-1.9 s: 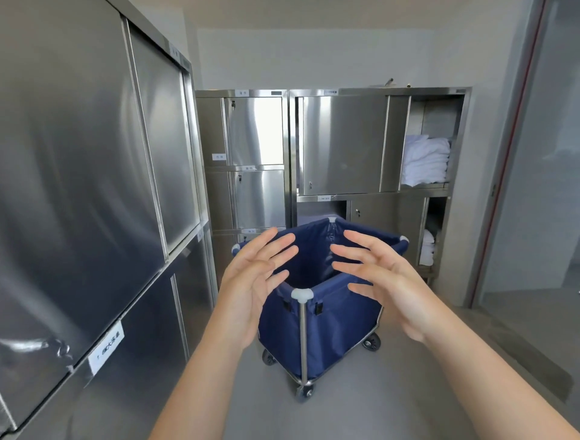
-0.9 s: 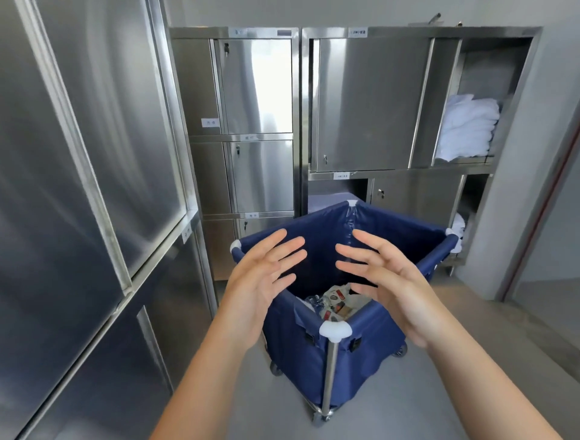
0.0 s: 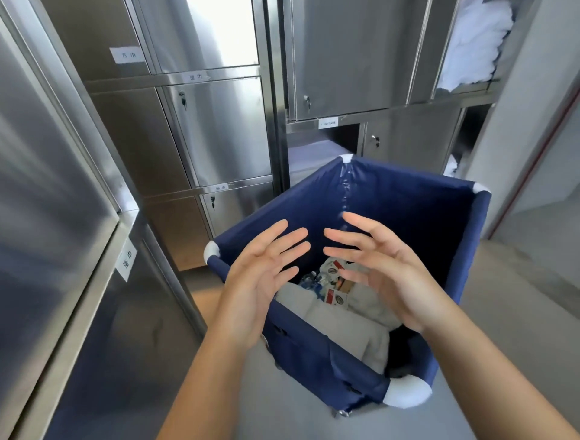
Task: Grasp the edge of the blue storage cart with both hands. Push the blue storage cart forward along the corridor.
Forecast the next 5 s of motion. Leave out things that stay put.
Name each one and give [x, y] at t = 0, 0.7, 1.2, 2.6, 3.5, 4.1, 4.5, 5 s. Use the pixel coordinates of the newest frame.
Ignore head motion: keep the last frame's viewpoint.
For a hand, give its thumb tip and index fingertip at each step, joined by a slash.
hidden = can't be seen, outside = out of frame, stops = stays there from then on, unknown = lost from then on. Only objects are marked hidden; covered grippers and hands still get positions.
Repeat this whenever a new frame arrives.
blue fabric storage cart: [349, 277] [349, 277] [349, 277] [357, 269] [353, 269] [374, 261] [389, 256] [417, 245]
left hand: [282, 255]/[288, 222] [296, 213]/[305, 202] [284, 211]/[298, 208] [272, 317]/[285, 301] [273, 322]/[293, 296] [291, 297]/[312, 273] [311, 273]/[332, 256] [344, 247]/[364, 233]
right hand: [346, 260]/[340, 218] [335, 229]/[333, 208] [320, 228]/[324, 211] [297, 334]/[320, 306] [298, 350]/[322, 318] [315, 320]/[338, 292] [329, 290]/[351, 264] [355, 257]/[382, 237]

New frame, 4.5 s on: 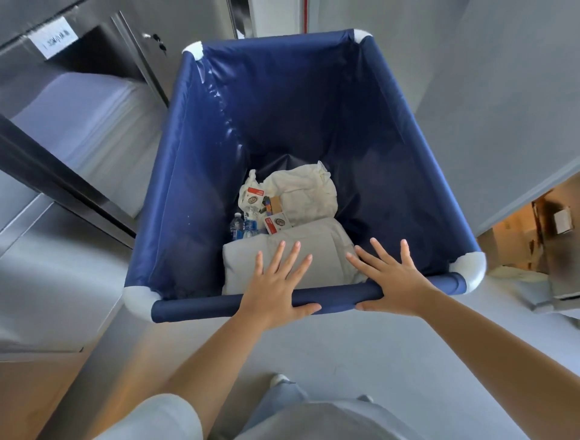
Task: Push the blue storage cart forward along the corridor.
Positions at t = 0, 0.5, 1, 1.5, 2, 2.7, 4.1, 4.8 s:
blue fabric storage cart: [290, 181] [299, 148] [308, 109] [320, 82] [336, 70] [335, 70] [364, 29] [376, 6]
left hand: [317, 302]/[307, 255] [303, 228]/[298, 190] [305, 159]/[300, 129] [308, 107]/[308, 83] [308, 87]/[310, 65] [305, 83]/[308, 65] [348, 29]/[348, 11] outside
right hand: [353, 299]/[350, 249] [328, 230]/[334, 182] [324, 149]/[335, 114] [325, 105]/[335, 79] [322, 84]/[337, 63] [317, 80]/[335, 58] [360, 21]/[373, 8] outside

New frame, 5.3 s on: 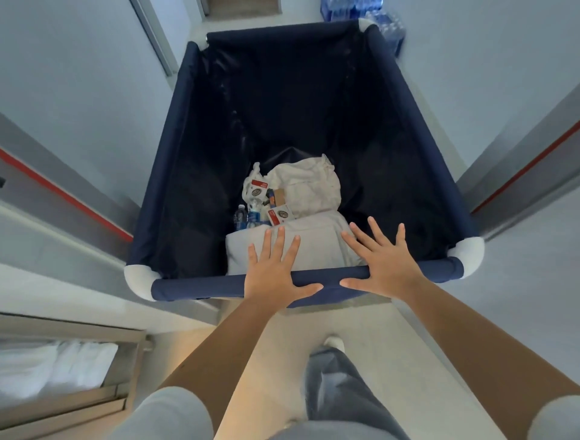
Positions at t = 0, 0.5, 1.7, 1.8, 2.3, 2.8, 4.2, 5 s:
blue fabric storage cart: [295, 171] [289, 103] [278, 37] [279, 37] [278, 37] [280, 36] [261, 30] [264, 38]
left hand: [319, 283]/[295, 231] [311, 194]/[290, 160] [276, 108]/[266, 87] [279, 106]/[268, 86] [282, 107]/[269, 88] [310, 108]/[300, 85] [274, 96]/[260, 79] [287, 104]/[271, 87]
right hand: [342, 278]/[343, 228] [328, 189]/[330, 152] [297, 104]/[296, 82] [297, 104]/[297, 82] [300, 107]/[298, 85] [310, 102]/[308, 82] [280, 96]/[277, 76] [294, 102]/[287, 83]

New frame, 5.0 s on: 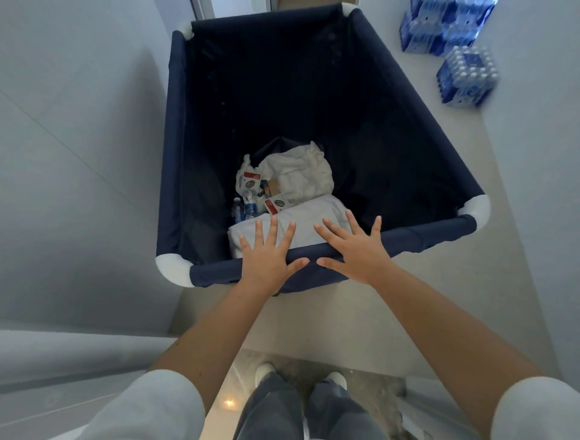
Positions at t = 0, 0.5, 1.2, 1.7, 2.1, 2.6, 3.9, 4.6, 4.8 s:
blue fabric storage cart: [297, 152] [287, 184] [247, 209] [246, 218] [254, 210] [245, 186] [241, 83] [256, 67] [253, 62]
left hand: [307, 255]/[292, 218] [334, 291]/[313, 252] [254, 347]/[262, 301] [216, 321]/[229, 284] [195, 278]/[195, 244] [182, 234]/[192, 207] [182, 105]/[195, 92] [219, 105]/[229, 96] [228, 107]/[240, 98]
right hand: [317, 256]/[316, 219] [341, 278]/[341, 241] [248, 324]/[267, 283] [217, 337]/[239, 297] [177, 325]/[198, 282] [162, 271]/[195, 232] [160, 131]/[196, 102] [196, 129]/[230, 92] [204, 128]/[242, 102]

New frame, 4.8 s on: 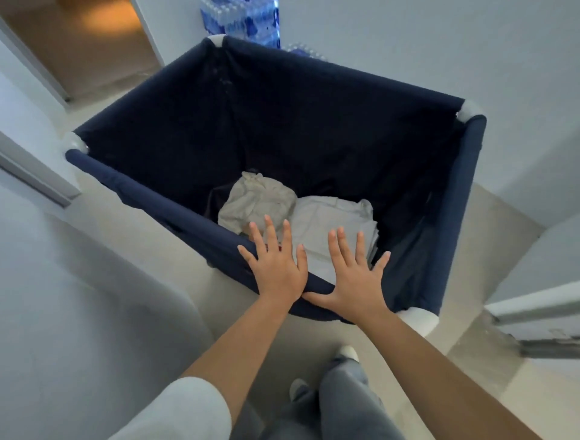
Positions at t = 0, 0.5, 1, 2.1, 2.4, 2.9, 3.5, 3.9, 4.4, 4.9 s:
blue fabric storage cart: [295, 177] [300, 184] [324, 203] [331, 189] [333, 181] [339, 153] [318, 110] [288, 79] [276, 50] [286, 23]
left hand: [299, 244]/[284, 223] [336, 266]/[330, 244] [346, 290]/[340, 263] [319, 262]/[323, 236] [293, 232]/[297, 207] [265, 181]/[267, 157] [252, 128]/[257, 112] [232, 90]/[242, 81] [236, 56]/[248, 45] [251, 27]/[263, 21]
right hand: [301, 292]/[334, 230] [331, 307]/[364, 248] [380, 333]/[404, 276] [370, 317]/[395, 262] [333, 294]/[349, 245] [266, 225]/[286, 187] [235, 156]/[267, 136] [229, 113]/[260, 94] [232, 69]/[255, 50] [237, 30]/[263, 30]

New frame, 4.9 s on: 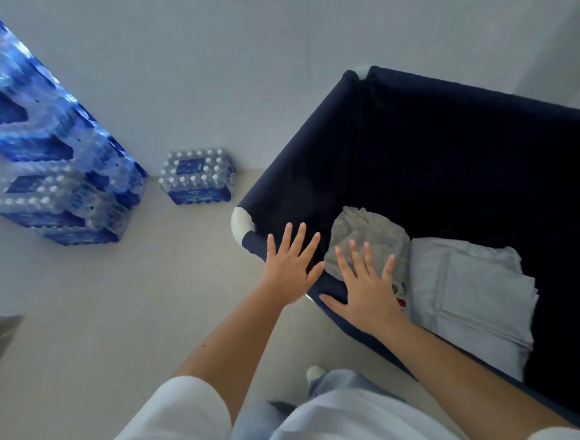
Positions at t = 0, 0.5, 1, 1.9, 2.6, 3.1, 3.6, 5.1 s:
blue fabric storage cart: [426, 227] [364, 182] [350, 146] [313, 90] [256, 106] [216, 138] [173, 149] [45, 239]
left hand: [321, 259]/[315, 230] [269, 201]/[278, 180] [261, 152]/[276, 138] [245, 103]/[261, 110] [187, 142]/[204, 152] [179, 154]/[197, 154] [136, 167]/[156, 166] [35, 228]/[55, 211]
right hand: [323, 291]/[340, 247] [257, 217]/[286, 191] [243, 169]/[274, 155] [243, 110]/[272, 115] [190, 148]/[219, 152] [151, 180]/[180, 194] [122, 192]/[145, 203] outside/[24, 313]

